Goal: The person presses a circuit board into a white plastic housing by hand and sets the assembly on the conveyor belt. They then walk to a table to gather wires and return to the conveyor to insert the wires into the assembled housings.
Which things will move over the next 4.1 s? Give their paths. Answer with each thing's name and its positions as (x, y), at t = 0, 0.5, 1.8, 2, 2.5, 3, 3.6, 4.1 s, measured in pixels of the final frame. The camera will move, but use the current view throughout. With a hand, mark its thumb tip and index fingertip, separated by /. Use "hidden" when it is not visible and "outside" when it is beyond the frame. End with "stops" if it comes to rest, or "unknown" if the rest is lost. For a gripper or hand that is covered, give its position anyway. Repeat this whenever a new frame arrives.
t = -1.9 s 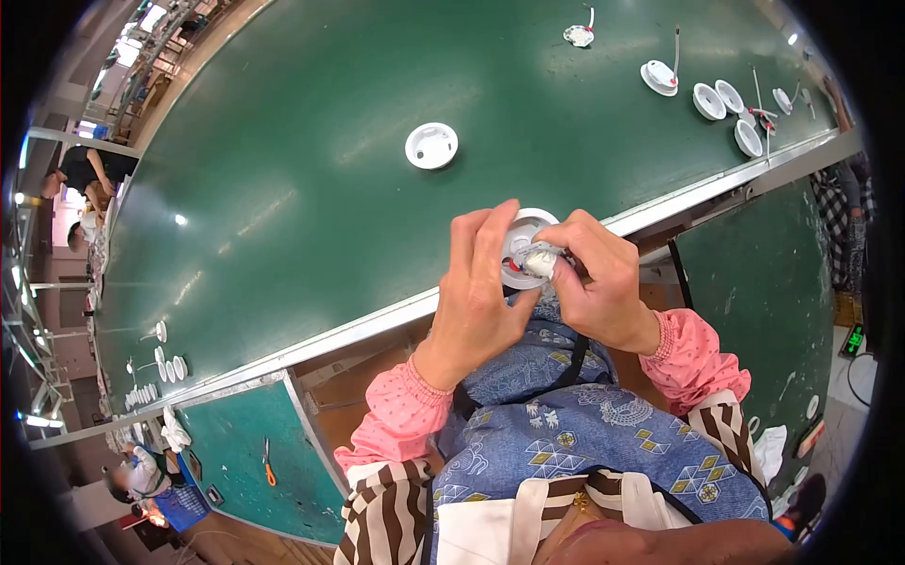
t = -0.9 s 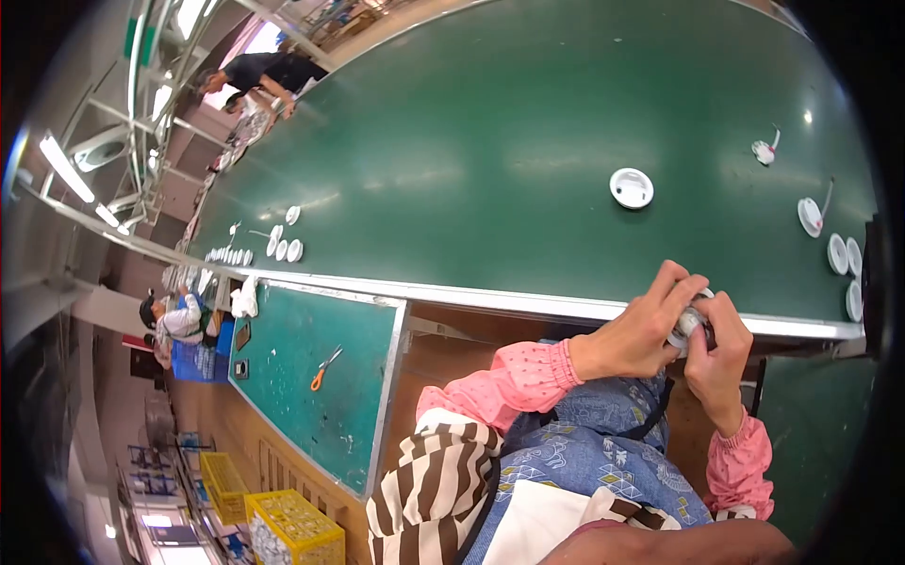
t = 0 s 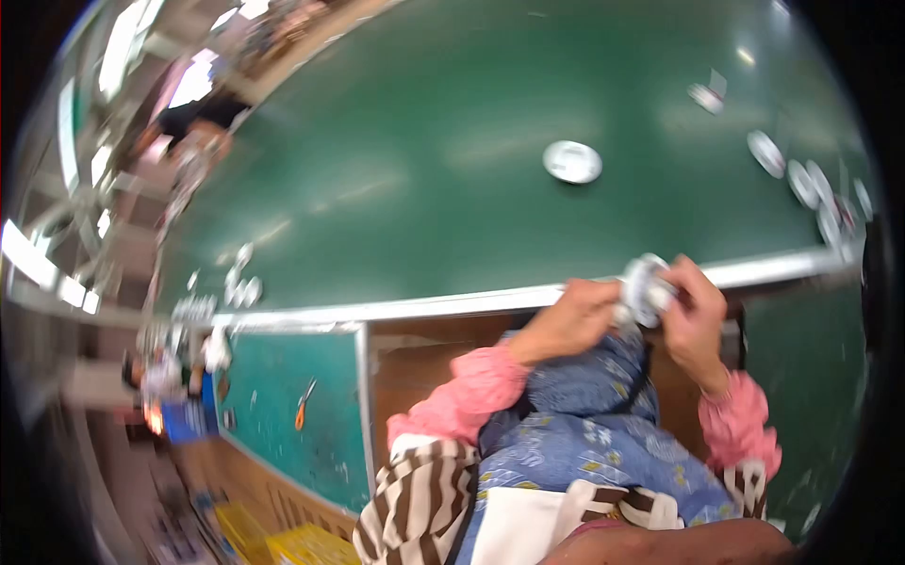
white round plastic housing: (643, 290) (651, 301) (699, 324) (695, 330) (634, 331) (537, 347) hidden hidden
LED circuit board with cable: (652, 292) (647, 313) hidden hidden hidden hidden hidden hidden
left hand: (618, 311)/(634, 306) (624, 323)/(632, 318) (682, 349)/(671, 361) (681, 351)/(668, 364) (614, 355)/(620, 362) (539, 376)/(548, 353) (495, 417)/(494, 406) (497, 425)/(498, 420)
right hand: (669, 297)/(661, 285) (651, 334)/(651, 272) (695, 325)/(698, 317) (690, 330)/(692, 324) (639, 332)/(643, 314) (520, 348)/(520, 338) (454, 408)/(461, 395) (455, 421)/(463, 404)

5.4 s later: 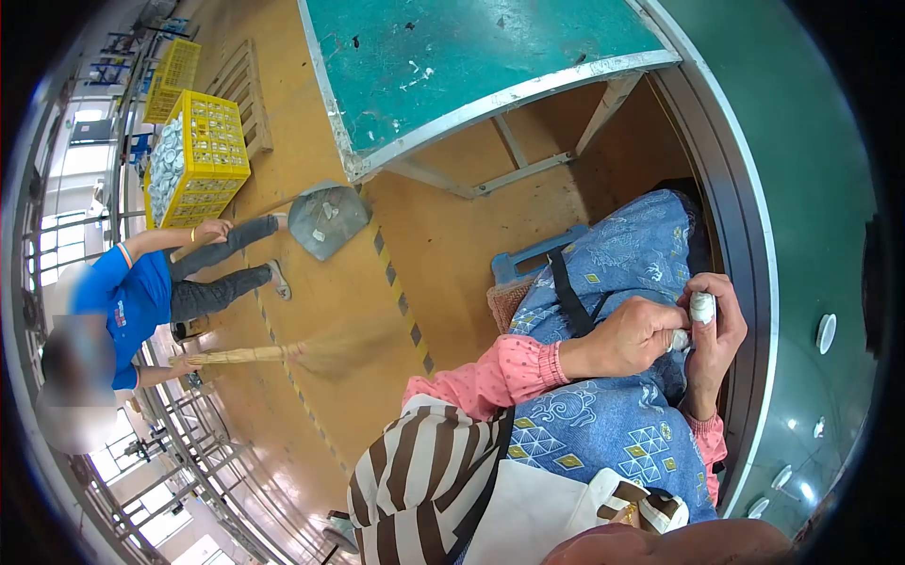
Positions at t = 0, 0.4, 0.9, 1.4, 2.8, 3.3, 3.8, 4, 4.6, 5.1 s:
white round plastic housing: hidden hidden (748, 333) (784, 399) (797, 408) (795, 396) (785, 398) (779, 395) (792, 394) (795, 394)
left hand: (667, 334)/(685, 332) (672, 339)/(686, 338) (721, 343)/(741, 345) (756, 391)/(765, 404) (784, 410)/(798, 366) (783, 387)/(794, 368) (778, 384)/(791, 375) (780, 388)/(788, 384) (792, 376)/(804, 365) (793, 384)/(810, 373)
right hand: (699, 302)/(693, 290) (703, 310)/(698, 297) (768, 325)/(758, 299) (792, 396)/(792, 375) (773, 432)/(808, 423) (784, 416)/(801, 420) (784, 417)/(806, 399) (784, 408)/(798, 394) (791, 401)/(800, 398) (792, 397)/(799, 395)

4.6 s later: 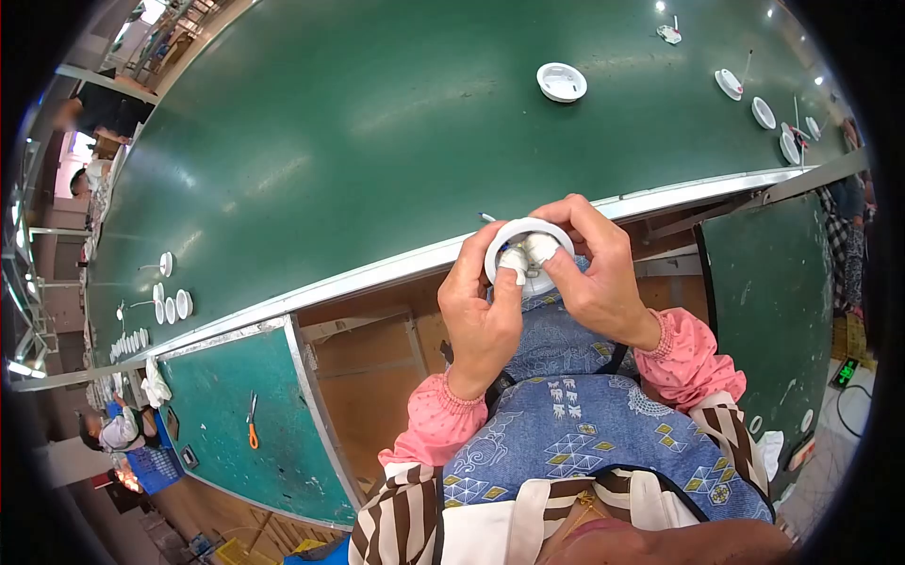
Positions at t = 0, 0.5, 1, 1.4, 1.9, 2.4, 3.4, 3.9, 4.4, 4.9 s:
white round plastic housing: (529, 256) (531, 246) (526, 265) (530, 246) (509, 254) (536, 214) (532, 215) (583, 174) (713, 118) (713, 118)
LED circuit board with cable: (529, 260) (530, 248) (513, 280) (512, 254) (468, 269) hidden hidden hidden hidden hidden
left hand: (507, 257)/(502, 222) (517, 256)/(512, 209) (492, 272)/(500, 236) (485, 250)/(495, 215) (439, 267)/(439, 237) (472, 224)/(477, 205) (473, 228)/(491, 214) (535, 173)/(543, 168) (722, 85)/(740, 74) (550, 139)/(562, 124)
right hand: (546, 244)/(543, 227) (546, 235)/(545, 221) (528, 266)/(524, 247) (527, 241)/(517, 222) (477, 258)/(463, 239) (506, 194)/(487, 167) (495, 187)/(492, 192) (608, 153)/(602, 125) (713, 185)/(705, 175) (651, 180)/(648, 167)

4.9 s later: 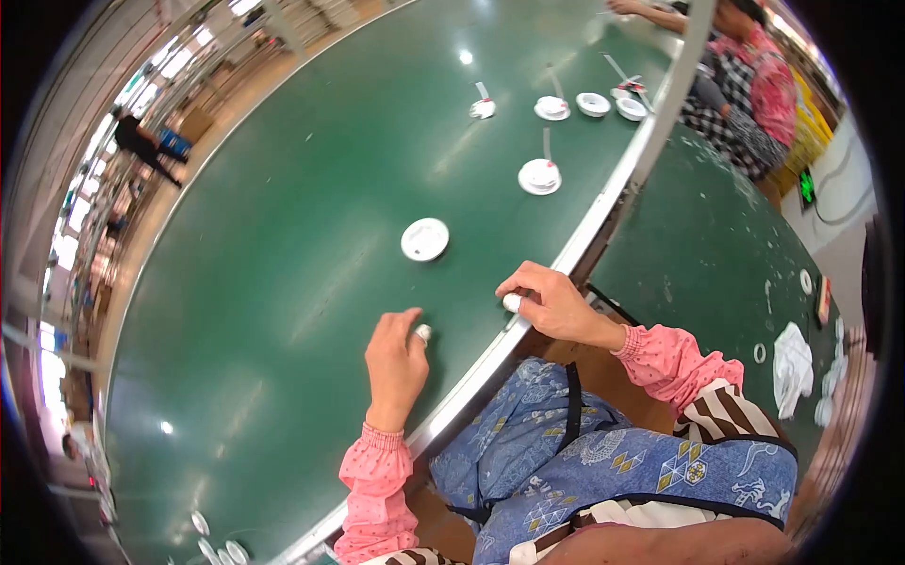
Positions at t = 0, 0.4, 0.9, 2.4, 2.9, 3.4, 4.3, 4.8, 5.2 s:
LED circuit board with cable: (484, 109) (484, 109) (484, 109) (489, 103) (390, 153) (443, 430) (451, 419) (458, 379) (461, 376)
left hand: (420, 330)/(420, 311) (379, 441)/(381, 429) (302, 530)/(291, 520) (258, 479)/(231, 466) (298, 469)/(279, 445) (424, 463)/(439, 452) (451, 440)/(468, 438) (435, 455)/(428, 443) (439, 462)/(436, 454)
right hand: (517, 300)/(507, 291) (472, 269)/(459, 257) (442, 307)/(429, 298) (491, 104)/(503, 100) (398, 154)/(393, 143) (456, 426)/(433, 419) (449, 416)/(445, 419) (452, 381)/(448, 384) (460, 370)/(454, 373)

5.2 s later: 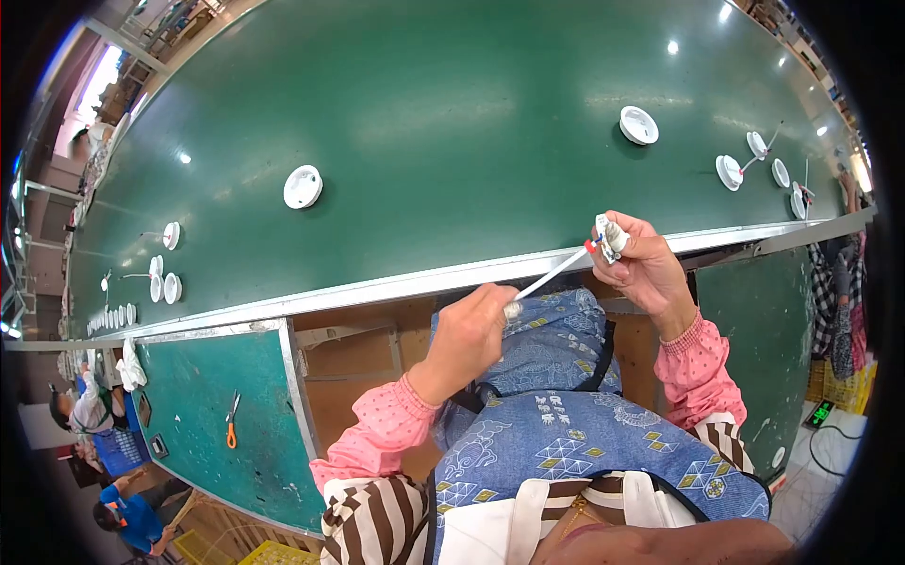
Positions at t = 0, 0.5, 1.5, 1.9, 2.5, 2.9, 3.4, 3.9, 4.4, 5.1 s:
LED circuit board with cable: (608, 239) (601, 231) (625, 197) (623, 189) (589, 214) (590, 233) (571, 227) (585, 236) (590, 262) (599, 268)
white round plastic housing: (303, 186) (303, 186) (303, 186) (481, 204) (505, 221) (508, 227) (543, 231) (570, 233) (575, 249) (594, 254)
left hand: (505, 306)/(513, 295) (478, 303)/(484, 288) (416, 242)/(368, 189) (480, 238)/(467, 170) (494, 251)/(495, 189) (498, 261)/(497, 193) (536, 272)/(539, 188) (549, 273)/(575, 186) (559, 289)/(584, 200) (582, 287)/(582, 286)
right hand: (618, 231)/(604, 232) (610, 228)/(598, 225) (633, 196)/(620, 193) (630, 184)/(623, 182) (596, 217)/(585, 209) (598, 236)/(586, 228) (599, 230)/(585, 217) (617, 241)/(606, 224) (614, 263)/(611, 256) (633, 270)/(627, 257)

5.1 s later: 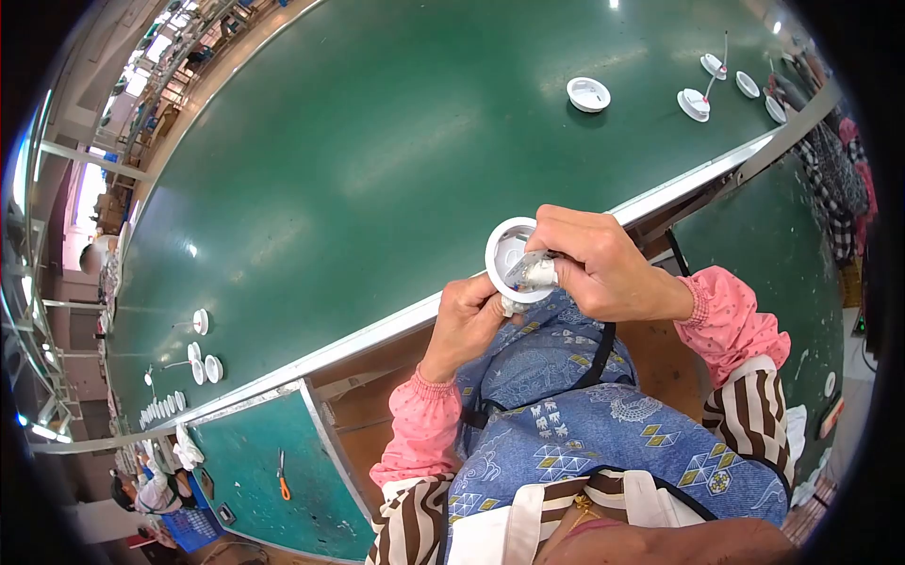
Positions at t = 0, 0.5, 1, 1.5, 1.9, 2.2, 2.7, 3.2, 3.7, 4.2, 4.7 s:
LED circuit board with cable: (527, 271) (521, 279) (548, 310) (524, 291) (515, 292) (508, 293) (496, 294) (488, 294) (478, 286) (485, 303) (478, 279)
white round plastic housing: (522, 258) (520, 268) (535, 314) (511, 294) (516, 293) (511, 292) (494, 292) (480, 289) (473, 287) (481, 302) (477, 280)
left hand: (520, 293)/(527, 291) (508, 298)/(515, 298) (517, 333)/(531, 340) (508, 319)/(522, 326) (518, 325)/(533, 336) (514, 320)/(529, 331) (485, 336)/(462, 284) (494, 318)/(463, 272) (473, 300)/(462, 269) (479, 301)/(475, 276) (478, 298)/(448, 253)
right hand: (557, 264)/(543, 255) (552, 290)/(524, 254) (540, 340)/(509, 309) (503, 316)/(474, 278) (499, 298)/(492, 294) (495, 292)/(485, 289) (511, 322)/(457, 271) (524, 286)/(509, 278) (506, 273)/(502, 258) (501, 282)/(472, 268) (495, 265)/(483, 250)

